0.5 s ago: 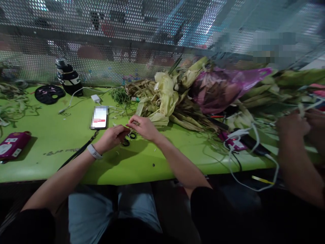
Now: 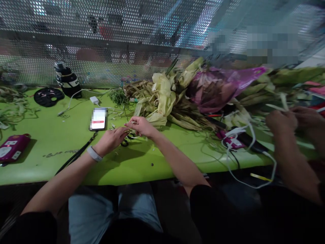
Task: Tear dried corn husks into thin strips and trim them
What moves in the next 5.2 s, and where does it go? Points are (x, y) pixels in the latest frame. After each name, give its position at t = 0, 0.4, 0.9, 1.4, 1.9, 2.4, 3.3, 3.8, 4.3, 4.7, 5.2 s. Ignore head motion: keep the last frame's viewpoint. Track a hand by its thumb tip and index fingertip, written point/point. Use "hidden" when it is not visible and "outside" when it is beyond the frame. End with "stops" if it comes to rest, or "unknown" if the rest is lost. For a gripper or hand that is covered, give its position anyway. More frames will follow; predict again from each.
thin pale corn husk strips: (127, 131) (129, 131) (125, 125) (123, 127) (124, 129) (123, 127) (123, 128) (124, 131) (125, 136) (126, 136) (127, 134)
left hand: (127, 134)/(129, 129) (128, 134)/(130, 132) (121, 128)/(123, 125) (121, 126)/(121, 124) (124, 126)/(123, 124) (123, 129)/(123, 128) (123, 126)/(125, 125) (126, 129)/(125, 126) (127, 135)/(126, 129) (129, 136)/(128, 136) (126, 133)/(127, 131)
right hand: (122, 125)/(130, 126) (123, 122)/(130, 125) (129, 118)/(130, 120) (124, 126)/(123, 128) (126, 125)/(124, 127) (127, 124)/(127, 125) (125, 128)/(125, 127) (127, 128)/(126, 130) (125, 124)/(128, 128) (124, 125)/(129, 129) (135, 110)/(131, 125)

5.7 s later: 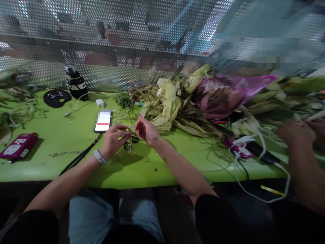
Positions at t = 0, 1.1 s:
left hand: (130, 135)/(131, 134) (133, 141)/(133, 140)
right hand: (139, 114)/(137, 127) (134, 119)/(135, 128)

